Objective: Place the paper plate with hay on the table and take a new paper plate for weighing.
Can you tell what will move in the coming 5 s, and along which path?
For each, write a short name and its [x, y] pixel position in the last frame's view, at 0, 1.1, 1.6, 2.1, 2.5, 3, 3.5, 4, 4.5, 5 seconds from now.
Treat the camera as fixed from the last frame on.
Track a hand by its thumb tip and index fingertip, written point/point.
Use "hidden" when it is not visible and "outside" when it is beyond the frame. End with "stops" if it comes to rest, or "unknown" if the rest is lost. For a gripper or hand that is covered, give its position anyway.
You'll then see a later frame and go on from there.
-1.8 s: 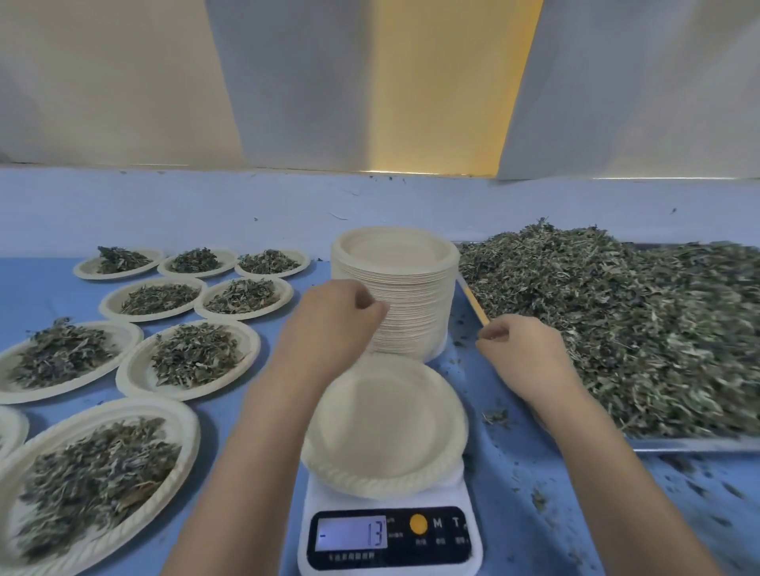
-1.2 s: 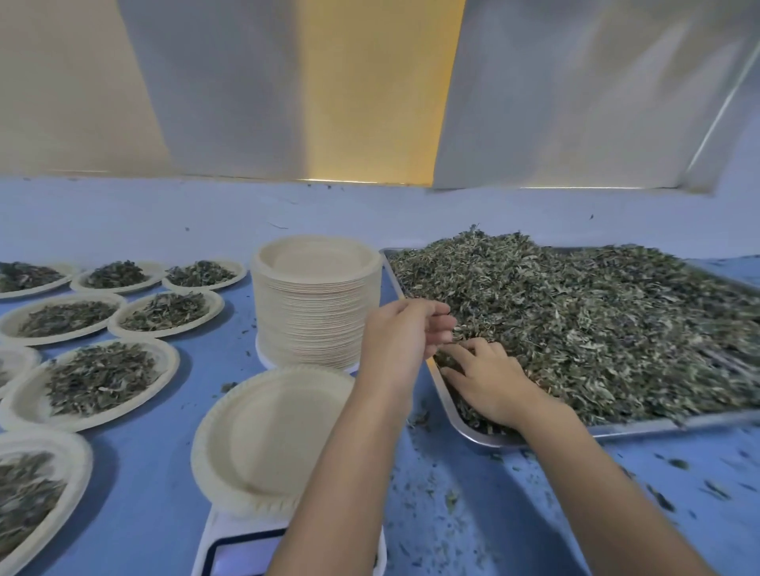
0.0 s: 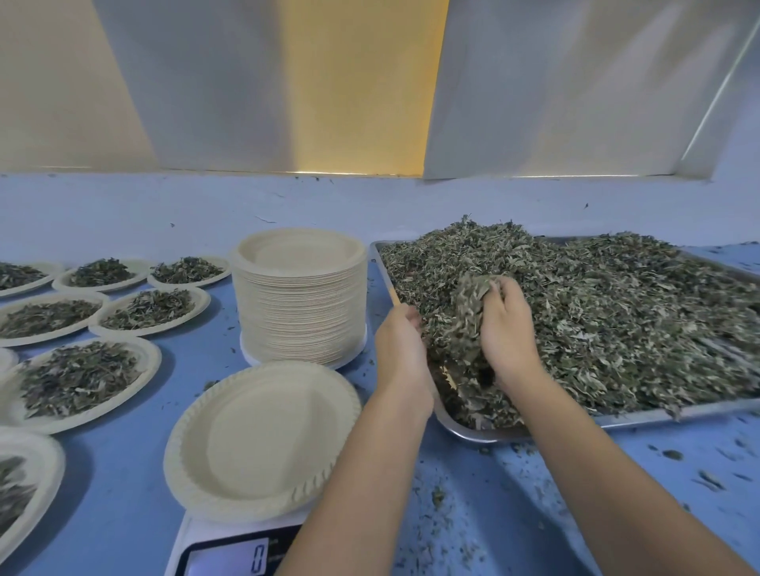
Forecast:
portion of dried green hay: [470, 323] [208, 435] [196, 444] stops
small tuft of dried hay: hidden hidden hidden hidden [263, 370] [255, 330] [233, 330] [205, 325] [212, 332] [213, 337]
left hand: [411, 309]/[427, 305] [173, 269]/[211, 257] [174, 273]/[213, 262] [194, 273]/[229, 268] [177, 283]/[212, 274] [237, 285]/[286, 292] [234, 291]/[269, 290] [199, 295]/[208, 293] [219, 304]/[224, 294] [210, 317]/[212, 306]
right hand: [492, 281]/[473, 282] [207, 377]/[214, 391] [268, 341]/[243, 338] [218, 405]/[219, 367] [259, 366]/[250, 361] [245, 321]/[233, 307] [238, 314]/[214, 298] [263, 339]/[263, 337] [239, 463]/[258, 401] [259, 407]/[261, 384]

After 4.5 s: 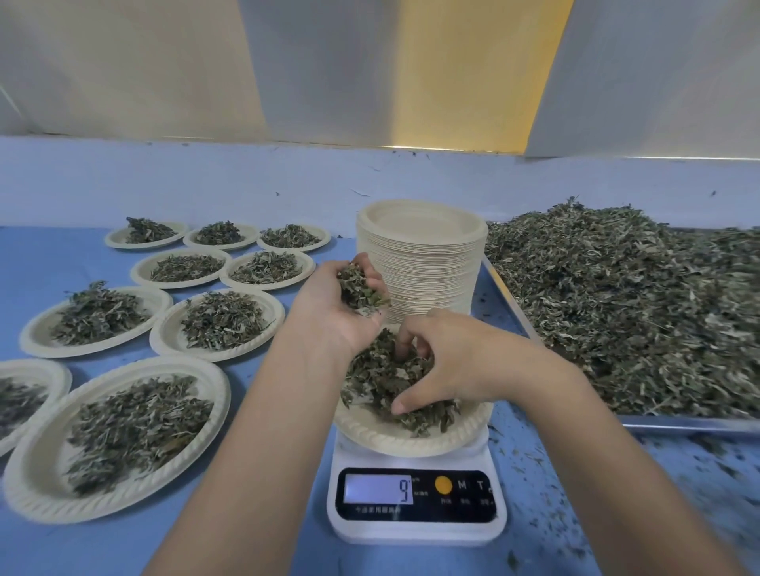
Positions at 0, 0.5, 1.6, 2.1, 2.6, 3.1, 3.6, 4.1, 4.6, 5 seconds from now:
beige paper plate: [408, 390] [408, 390] [408, 390] [408, 390] [408, 390] [408, 390] [408, 390] [408, 390] [408, 390] [396, 381]
portion of dried green hay: [392, 381] [392, 381] [392, 381] [392, 381] [392, 381] [392, 381] [392, 381] [392, 381] [392, 381] [388, 364]
small tuft of dried hay: [359, 289] [356, 293] [401, 301] [404, 300] [517, 272] [598, 323] hidden hidden hidden hidden
left hand: [364, 263]/[374, 254] [352, 275]/[360, 264] [394, 269]/[411, 278] [394, 272]/[412, 282] [494, 263]/[505, 256] [573, 253]/[577, 307] [585, 265]/[589, 293] [506, 265]/[525, 263] [332, 304]/[355, 292] [326, 329]/[337, 306]
right hand: [384, 407]/[393, 356] [402, 360]/[405, 340] [386, 303]/[384, 282] [387, 300]/[381, 279] [501, 277]/[504, 256] [610, 316]/[607, 298] [587, 323]/[586, 301] [509, 303]/[495, 292] [474, 317]/[454, 305] [462, 315]/[449, 297]

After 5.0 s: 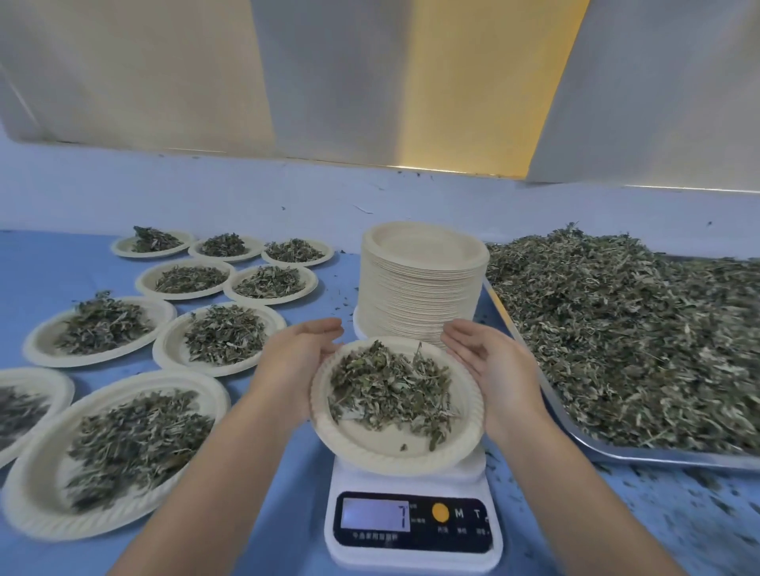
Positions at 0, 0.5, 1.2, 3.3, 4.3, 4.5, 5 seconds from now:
beige paper plate: [397, 405] [233, 313] [106, 243] [88, 276] stops
beige paper plate: [425, 247] [425, 247] [425, 247] [425, 247] [426, 244] [426, 238] [386, 219]
portion of dried green hay: [391, 392] [229, 303] [104, 238] [87, 273] stops
left hand: [329, 349]/[340, 326] [172, 298]/[173, 264] [57, 258]/[57, 265] [146, 246]/[147, 244] [330, 275]/[346, 264] [342, 275]/[356, 265] [326, 257]/[328, 276]
right hand: [462, 340]/[450, 322] [310, 286]/[307, 291] [158, 235]/[159, 246] [205, 248]/[189, 237] [411, 256]/[395, 253] [421, 254]/[400, 240] [374, 291]/[360, 268]

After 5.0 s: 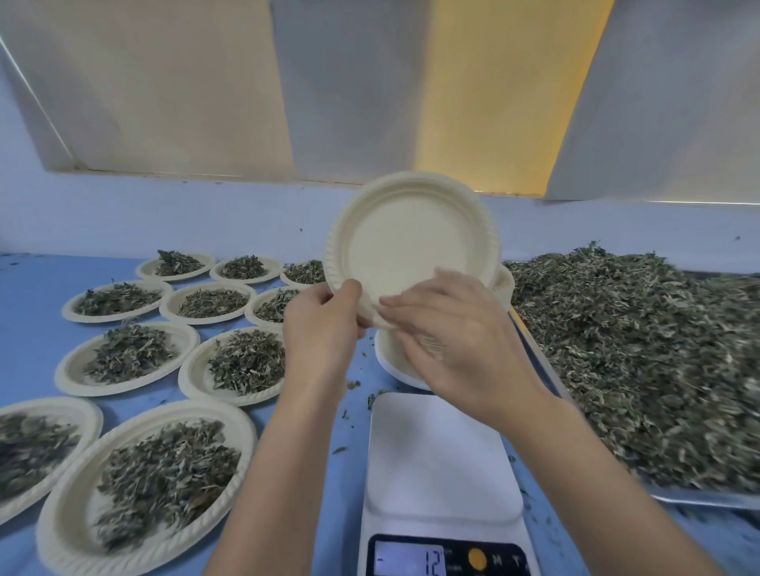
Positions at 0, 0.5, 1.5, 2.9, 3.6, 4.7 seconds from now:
beige paper plate: [412, 249] [446, 369] [440, 452] stops
left hand: [353, 288]/[355, 308] [375, 338]/[366, 368] [363, 371]/[352, 390] [586, 340]/[622, 356] [538, 314]/[570, 327] [546, 333]/[576, 338]
right hand: [403, 324]/[388, 300] [503, 330]/[510, 318] [487, 383]/[526, 403] [614, 447]/[605, 467] [546, 353]/[536, 336] [583, 376]/[568, 357]

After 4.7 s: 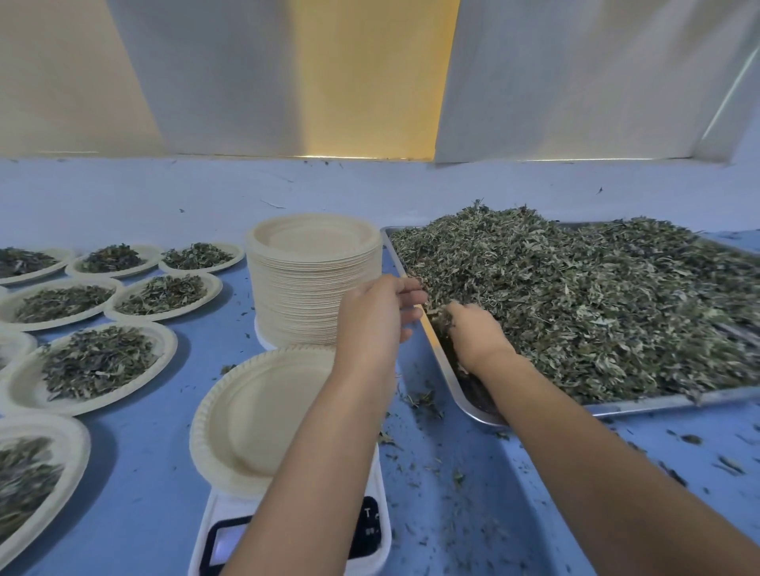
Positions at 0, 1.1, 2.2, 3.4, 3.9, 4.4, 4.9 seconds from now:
portion of dried green hay: [449, 323] [355, 259] [288, 399] [295, 409] stops
small tuft of dried hay: hidden hidden hidden [297, 309] [287, 321] [321, 298] [474, 319]
left hand: [397, 285]/[422, 286] [206, 215]/[249, 201] [151, 245]/[188, 230] [291, 289]/[315, 281] [290, 332]/[311, 308] [316, 303]/[325, 286] [457, 305]/[469, 300]
right hand: [461, 326]/[450, 311] [368, 231]/[375, 223] [267, 364]/[235, 353] [298, 279]/[273, 250] [323, 275]/[304, 250] [339, 274]/[327, 250] [485, 304]/[475, 289]

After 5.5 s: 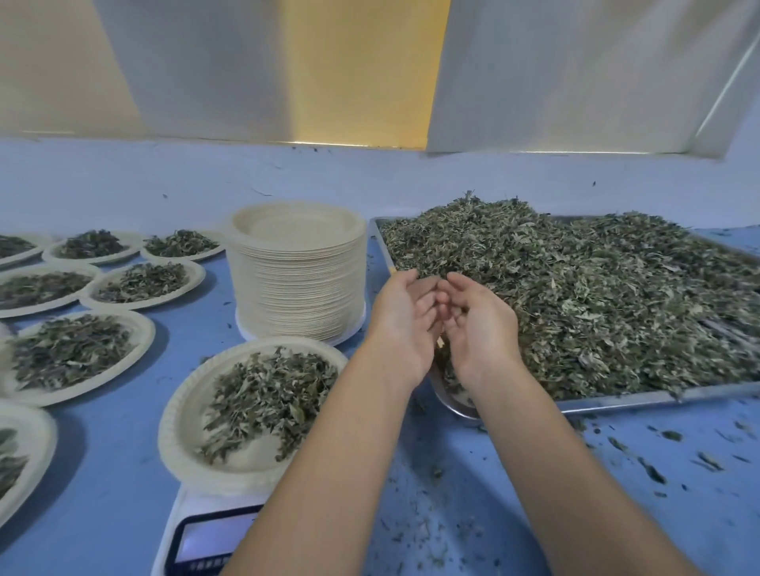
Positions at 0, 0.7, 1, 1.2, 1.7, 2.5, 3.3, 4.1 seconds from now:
beige paper plate: [256, 413] [256, 413] [256, 413] [261, 413] [177, 384] outside outside outside
portion of dried green hay: [268, 400] [268, 400] [268, 400] [266, 401] [190, 370] outside outside outside
left hand: [420, 273]/[449, 280] [189, 306]/[220, 289] [195, 332]/[222, 318] [200, 340]/[223, 321] [143, 342]/[143, 310] outside outside outside
right hand: [452, 298]/[446, 276] [347, 308]/[322, 306] [346, 323]/[322, 318] [345, 325]/[322, 319] [282, 294]/[256, 288] outside outside outside

